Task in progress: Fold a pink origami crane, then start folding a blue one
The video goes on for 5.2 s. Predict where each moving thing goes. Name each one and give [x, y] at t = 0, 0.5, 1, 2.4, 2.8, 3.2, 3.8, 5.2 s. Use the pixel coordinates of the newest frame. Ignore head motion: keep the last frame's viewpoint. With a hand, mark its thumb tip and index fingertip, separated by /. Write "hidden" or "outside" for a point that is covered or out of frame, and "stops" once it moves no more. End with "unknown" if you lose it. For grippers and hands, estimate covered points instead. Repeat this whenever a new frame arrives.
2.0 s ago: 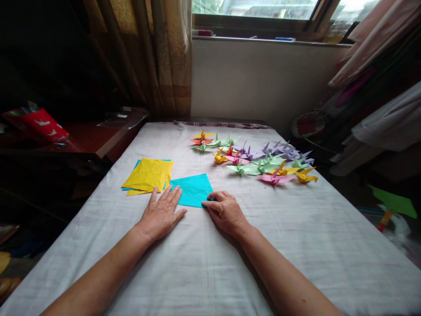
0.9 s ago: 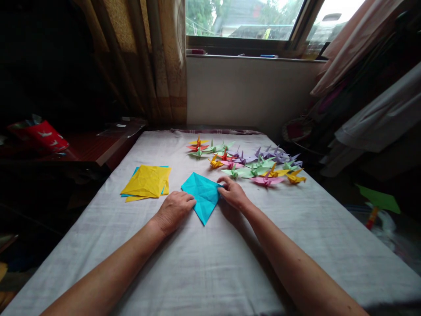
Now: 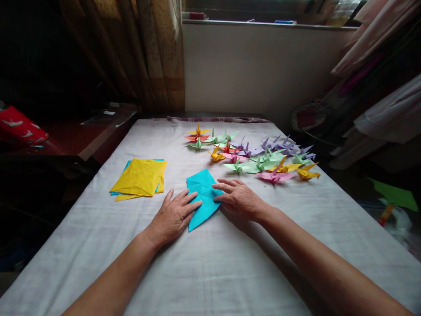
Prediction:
left hand: [192, 212]/[202, 204] [192, 218]/[195, 218] [194, 220]/[194, 214] [195, 221]/[201, 215] [197, 215]/[202, 210] [199, 219]/[204, 204] [198, 219]/[205, 204] [190, 236]/[198, 228]
right hand: [221, 203]/[214, 204] [209, 192]/[213, 193] [204, 186]/[207, 188] [203, 187]/[209, 188] [203, 187]/[209, 188] [203, 186]/[208, 185] [206, 199]/[211, 179] [216, 185]/[215, 180]

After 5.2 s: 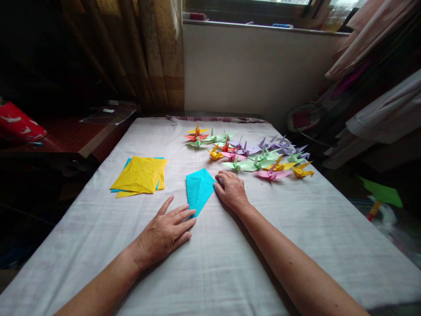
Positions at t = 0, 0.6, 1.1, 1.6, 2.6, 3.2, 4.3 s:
left hand: [190, 231]/[198, 223] [194, 231]/[196, 226] [194, 238]/[201, 219] [194, 239]/[202, 218] [189, 222]/[199, 211] [180, 204]/[178, 201] [189, 224]/[195, 206]
right hand: [215, 182]/[214, 178] [211, 185]/[216, 169] [200, 206]/[194, 189] [195, 205]/[187, 192] [214, 192]/[206, 182] [226, 207]/[216, 207] [214, 202]/[207, 199]

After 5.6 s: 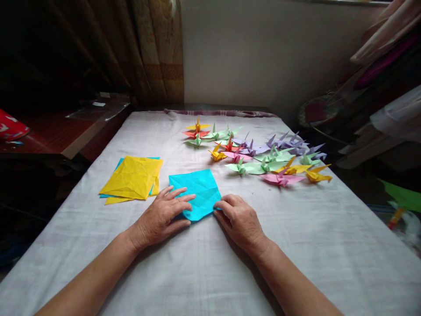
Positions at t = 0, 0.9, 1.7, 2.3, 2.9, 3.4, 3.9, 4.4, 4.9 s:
left hand: [188, 218]/[191, 211] [190, 209]/[198, 204] [203, 230]/[208, 209] [202, 229]/[208, 208] [203, 229]/[208, 209] [203, 228]/[208, 207] [203, 228]/[208, 208] [201, 227]/[210, 208] [199, 231]/[207, 208]
right hand: [215, 209]/[214, 209] [215, 204]/[220, 210] [219, 205]/[223, 212] [220, 204]/[225, 210] [220, 203]/[223, 205] [214, 204]/[221, 196] [224, 203]/[226, 199] [214, 206]/[219, 195] [215, 206]/[219, 196]

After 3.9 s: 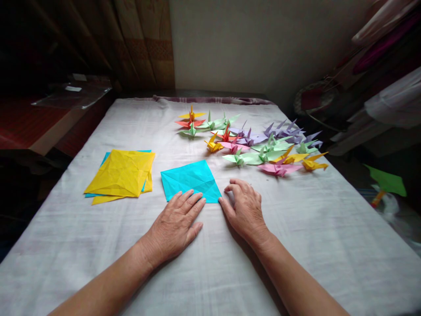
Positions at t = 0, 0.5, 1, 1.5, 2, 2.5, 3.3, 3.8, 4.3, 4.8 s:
left hand: [201, 223]/[206, 202] [199, 222]/[208, 202] [197, 226]/[205, 203] [193, 228]/[201, 203] [194, 228]/[201, 202] [168, 217]/[177, 194] [195, 216]/[195, 194] [187, 206]/[188, 192] [189, 200]/[192, 200] [182, 204]/[184, 205]
right hand: [222, 196]/[224, 192] [212, 200]/[217, 188] [213, 199]/[217, 189] [214, 199]/[216, 185] [208, 217]/[201, 205] [209, 216]/[202, 205] [209, 217]/[202, 206] [213, 212]/[206, 200] [224, 211]/[212, 195] [222, 207]/[211, 193]

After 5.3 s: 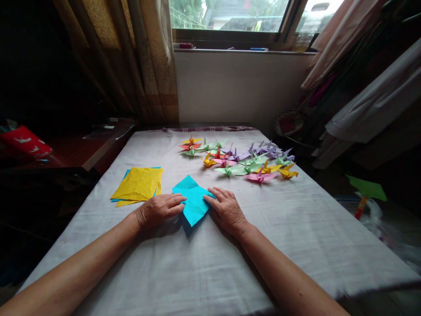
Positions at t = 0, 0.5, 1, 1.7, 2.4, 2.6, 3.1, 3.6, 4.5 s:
left hand: [177, 209]/[182, 210] [178, 206]/[183, 207] [176, 218]/[188, 216] [178, 220]/[180, 221] [178, 221]/[190, 215] [179, 221]/[191, 214] [181, 222]/[193, 216] [182, 222]/[193, 216] [176, 229]/[187, 224]
right hand: [212, 206]/[203, 198] [207, 219]/[203, 222] [208, 207]/[206, 208] [201, 199]/[205, 202] [201, 196]/[206, 202] [201, 196]/[206, 202] [202, 196]/[205, 197] [196, 205]/[202, 200] [213, 199]/[216, 198]

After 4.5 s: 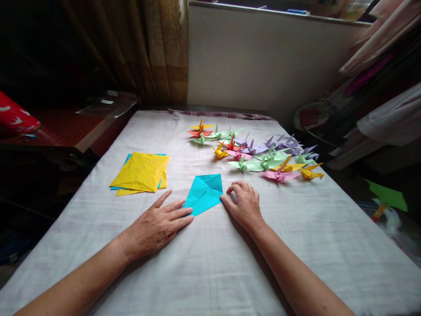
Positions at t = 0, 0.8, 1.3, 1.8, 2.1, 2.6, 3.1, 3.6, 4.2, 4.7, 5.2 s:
left hand: [183, 227]/[194, 221] [167, 238]/[182, 231] [170, 240]/[180, 233] [177, 229]/[172, 233] [179, 212]/[189, 209] [189, 200]/[185, 204] [187, 218]/[198, 212] [196, 222]/[204, 219] [193, 222]/[201, 219] [193, 211]/[197, 201] [202, 220]/[211, 213]
right hand: [223, 195]/[227, 194] [223, 194]/[226, 194] [185, 237]/[178, 214] [215, 197]/[214, 184] [217, 197]/[210, 193] [235, 212]/[226, 209] [228, 214]/[223, 211] [223, 217]/[219, 209] [214, 223]/[212, 209] [225, 208]/[224, 211] [225, 205]/[229, 211]

